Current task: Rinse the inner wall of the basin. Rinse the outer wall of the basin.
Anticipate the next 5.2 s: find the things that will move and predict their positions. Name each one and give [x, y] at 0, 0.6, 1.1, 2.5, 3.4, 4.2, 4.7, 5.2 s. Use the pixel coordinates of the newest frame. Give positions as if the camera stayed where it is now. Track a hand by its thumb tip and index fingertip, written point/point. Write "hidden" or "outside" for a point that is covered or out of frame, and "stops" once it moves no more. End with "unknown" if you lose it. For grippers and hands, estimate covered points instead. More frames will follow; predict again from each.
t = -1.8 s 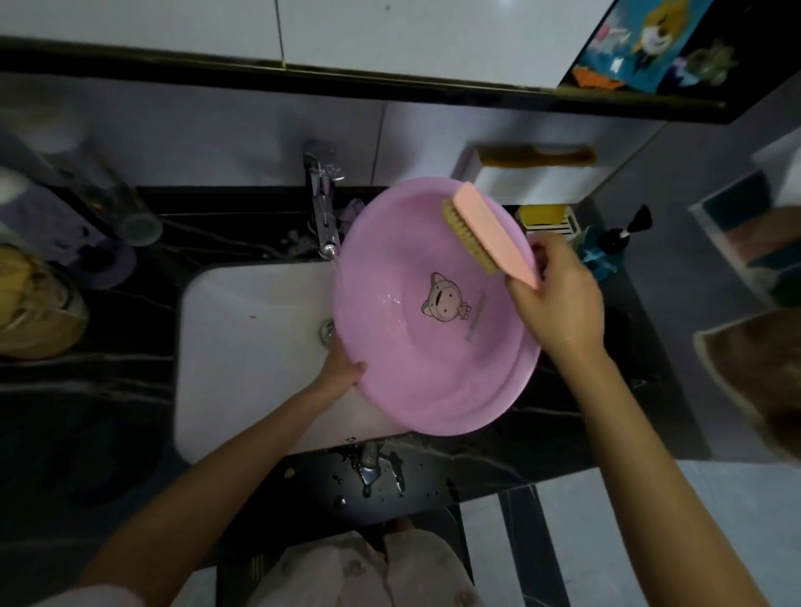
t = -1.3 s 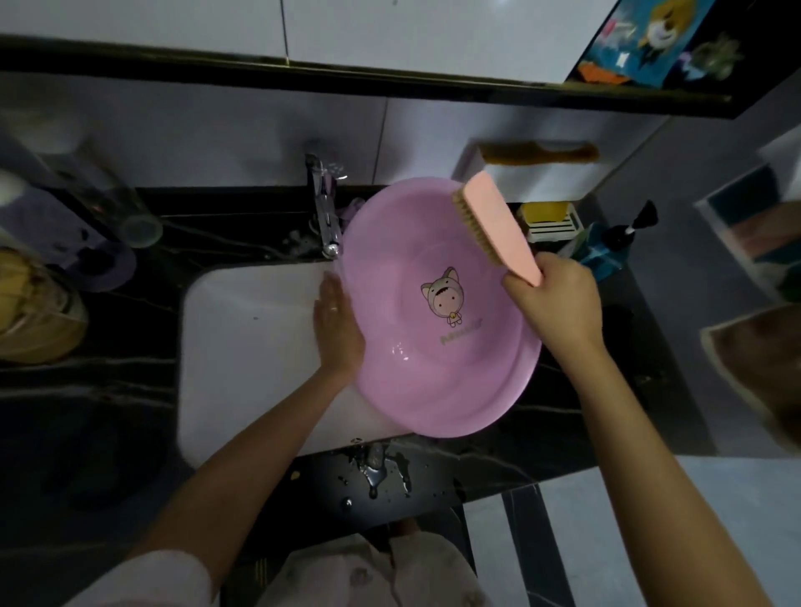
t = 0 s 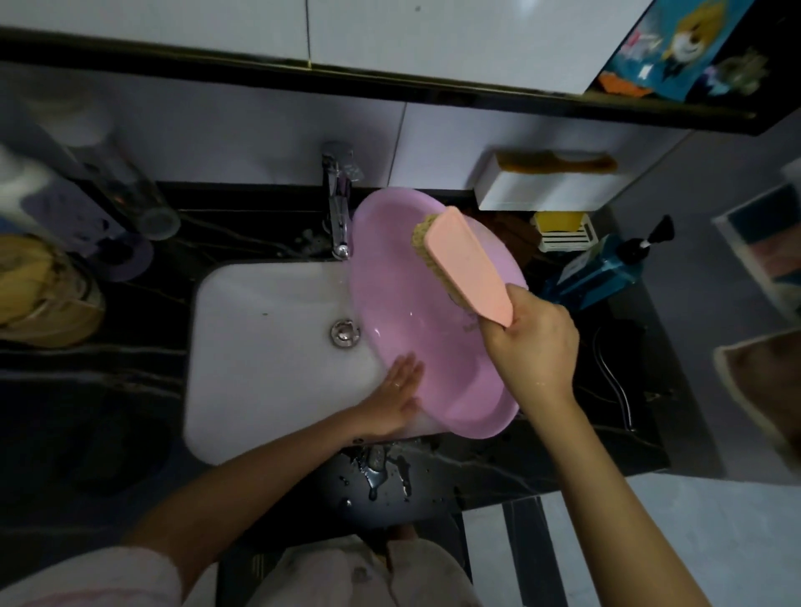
pink plastic basin: [432, 315] [442, 328] [407, 289] [398, 392] [335, 381] [344, 379] stops
peach-pink scrub brush: [471, 269] [534, 200] [529, 322] [514, 342] [362, 301] [358, 309] [361, 333] [322, 316]
left hand: [417, 396]/[419, 358] [368, 393]/[369, 383] [316, 304]/[335, 305] [304, 410]/[335, 396] [333, 395]/[259, 321] [342, 398]/[260, 324] [343, 395]/[257, 323] [344, 395]/[253, 324]
right hand: [486, 305]/[498, 325] [510, 187]/[506, 241] [518, 307]/[500, 326] [511, 353]/[496, 340] [370, 302]/[363, 296] [368, 314]/[345, 307] [385, 329]/[357, 326] [322, 315]/[322, 322]

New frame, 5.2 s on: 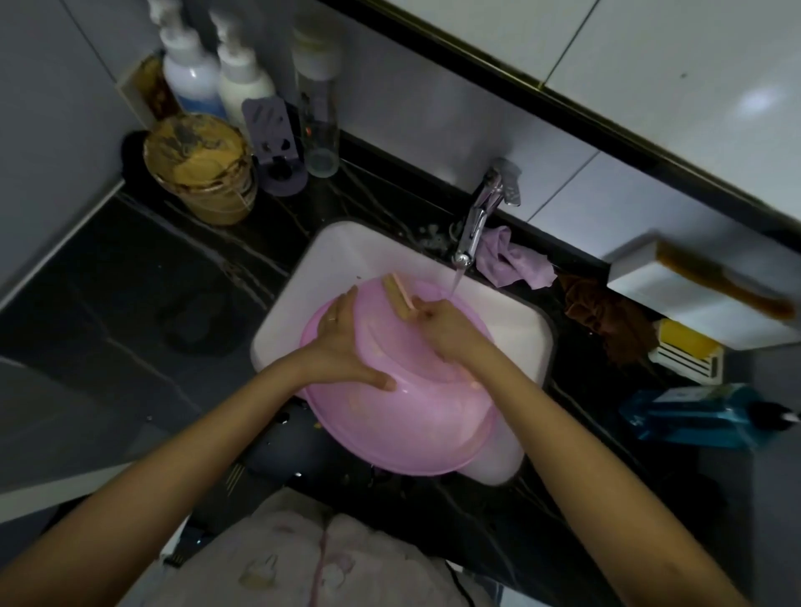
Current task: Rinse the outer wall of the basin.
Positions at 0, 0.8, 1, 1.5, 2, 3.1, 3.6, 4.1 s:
pink plastic basin: [399, 377] [400, 374] [401, 372] [403, 374] [402, 374] [404, 426] [390, 421] [389, 411]
peach-pink scrub brush: [411, 308] [494, 363] [455, 328] [418, 330] [415, 329] [521, 363] [489, 347] [494, 346]
left hand: [398, 387]/[352, 283] [396, 386]/[354, 284] [397, 387]/[355, 284] [397, 387]/[357, 285] [396, 388]/[355, 285] [439, 339]/[417, 307] [441, 325]/[430, 337] [427, 322]/[415, 336]
right hand: [412, 306]/[407, 312] [501, 365]/[485, 348] [461, 336]/[447, 311] [434, 341]/[416, 319] [433, 346]/[414, 319] [502, 370]/[518, 385] [506, 377]/[510, 356] [505, 379]/[510, 363]

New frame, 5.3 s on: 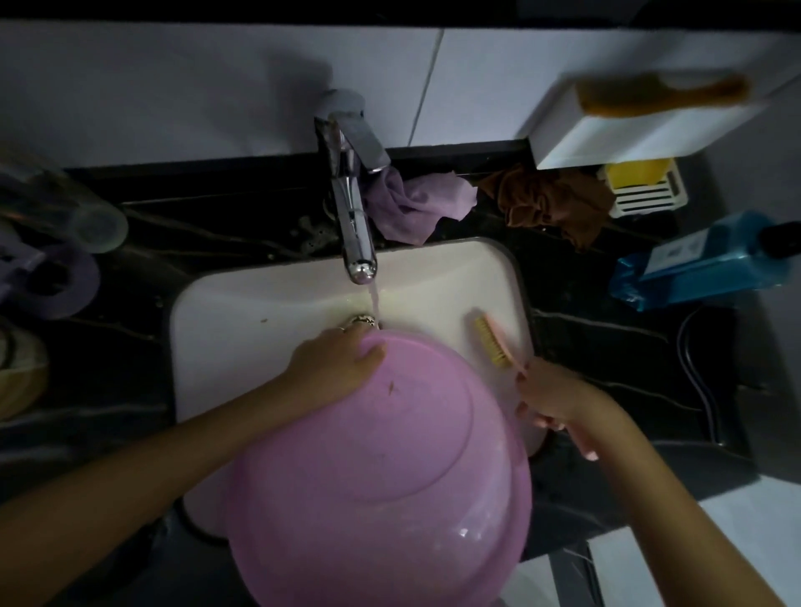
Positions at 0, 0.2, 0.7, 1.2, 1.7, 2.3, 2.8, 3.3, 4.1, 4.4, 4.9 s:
pink plastic basin: [380, 482] [370, 477] [348, 442] [355, 448] [365, 458] [361, 458] [361, 469] [357, 460] [352, 461] [362, 471] [359, 447]
peach-pink scrub brush: [519, 369] [489, 390] [439, 315] [434, 313] [428, 314] [425, 313] [453, 346] [446, 336] [438, 338] [459, 350] [458, 330]
left hand: [380, 342]/[372, 321] [360, 337]/[345, 325] [319, 297]/[300, 301] [400, 282]/[369, 299] [444, 319]/[424, 324] [386, 292]/[357, 310] [428, 328]/[408, 319] [363, 302]/[348, 314] [425, 314]/[403, 325] [379, 312]/[368, 335] [335, 280]/[327, 302]
right hand: [523, 388]/[520, 396] [490, 405]/[491, 408] [441, 334]/[447, 339] [444, 333]/[448, 336] [436, 330]/[441, 340] [442, 335]/[442, 340] [443, 349]/[454, 367] [427, 352]/[422, 354] [424, 358]/[415, 354] [447, 362]/[441, 370] [432, 328]/[430, 330]

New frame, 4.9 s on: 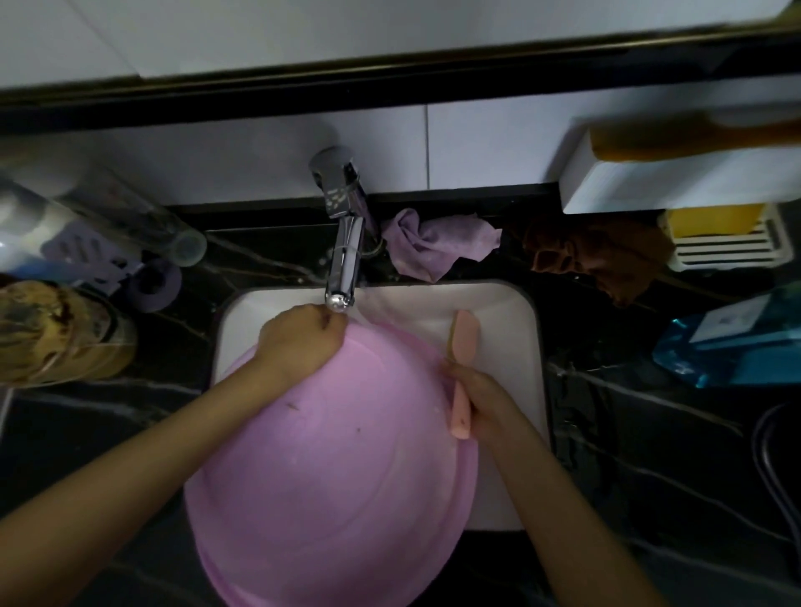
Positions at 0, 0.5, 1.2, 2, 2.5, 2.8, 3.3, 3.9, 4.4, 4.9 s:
left hand: [338, 306]/[333, 325] [402, 321]/[388, 330] [395, 317]/[386, 337] [314, 309]/[315, 330] [412, 353]/[411, 353] [425, 355]/[421, 357] [381, 306]/[376, 321] [359, 373]/[338, 315] [375, 310]/[363, 325] [406, 342]/[407, 342]
right hand: [436, 366]/[431, 367] [439, 373]/[433, 362] [436, 373]/[427, 363] [445, 396]/[430, 375] [445, 384]/[433, 368] [447, 384]/[438, 376] [448, 384]/[444, 378] [445, 385]/[444, 383] [447, 386]/[448, 390] [441, 387]/[443, 384]

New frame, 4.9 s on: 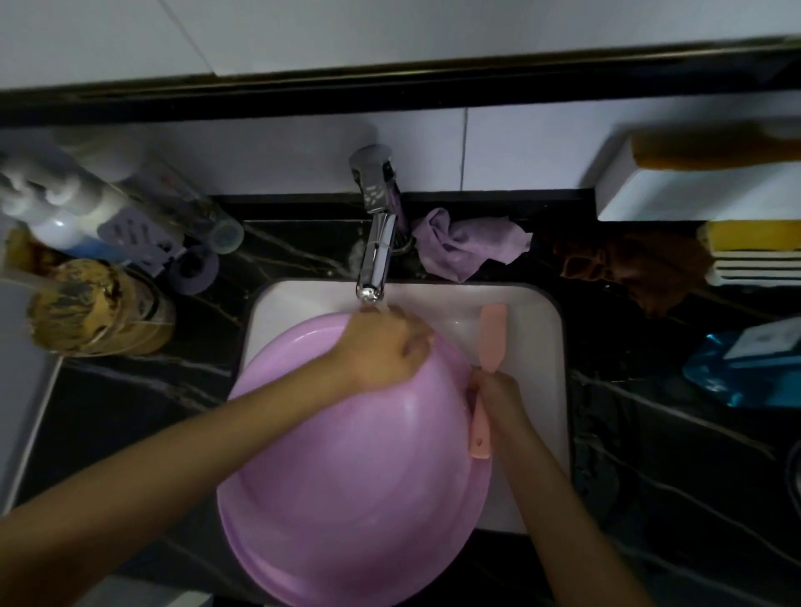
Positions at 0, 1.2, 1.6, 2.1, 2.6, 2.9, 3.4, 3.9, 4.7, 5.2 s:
pink plastic basin: [355, 461] [356, 455] [356, 453] [356, 454] [355, 451] [354, 457] [361, 438] [359, 447] stops
peach-pink scrub brush: [486, 378] [492, 379] [488, 377] [490, 377] [489, 375] [487, 378] [514, 434] [501, 394] [487, 378] [490, 380]
left hand: [431, 338]/[431, 339] [450, 352]/[447, 349] [465, 360]/[459, 355] [472, 371]/[468, 371] [443, 353]/[433, 347] [450, 379]/[454, 371] [435, 330]/[435, 325] [448, 364]/[452, 360] [460, 382]/[448, 379] [457, 410]/[467, 390]
right hand: [461, 386]/[464, 383] [463, 371]/[459, 373] [466, 371]/[459, 369] [465, 370]/[457, 372] [465, 367]/[455, 368] [464, 374]/[457, 376] [479, 431]/[469, 424] [480, 394]/[466, 394] [463, 382]/[457, 392] [468, 381]/[459, 381]

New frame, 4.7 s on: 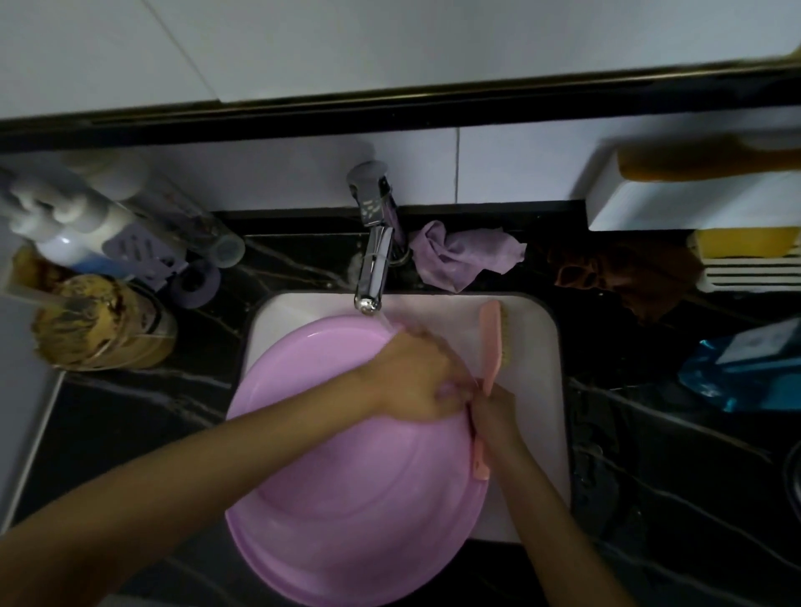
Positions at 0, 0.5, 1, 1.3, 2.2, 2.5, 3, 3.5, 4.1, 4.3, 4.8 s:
pink plastic basin: [357, 461] [358, 463] [367, 485] [366, 479] [357, 470] [356, 469] [364, 466] [370, 458] [455, 456] [441, 452] [449, 445]
peach-pink scrub brush: [487, 387] [489, 388] [520, 432] [497, 386] [486, 389] [485, 389] [502, 403] [524, 425] [640, 481] [608, 480] [612, 468]
left hand: [458, 390]/[448, 387] [456, 418]/[466, 398] [404, 332]/[394, 335] [405, 325]/[406, 331] [445, 353]/[425, 358] [413, 338]/[411, 338] [395, 358]/[410, 332] [339, 348]/[354, 315] [441, 332]/[438, 303] [412, 326]/[424, 304] [413, 360]/[414, 330]
right hand: [463, 391]/[457, 401] [467, 389]/[459, 389] [486, 423]/[470, 402] [475, 392]/[459, 378] [462, 395]/[453, 383] [464, 395]/[453, 382] [481, 410]/[469, 403] [499, 431]/[484, 415] [593, 472]/[580, 461] [569, 467]/[562, 454] [575, 458]/[575, 443]

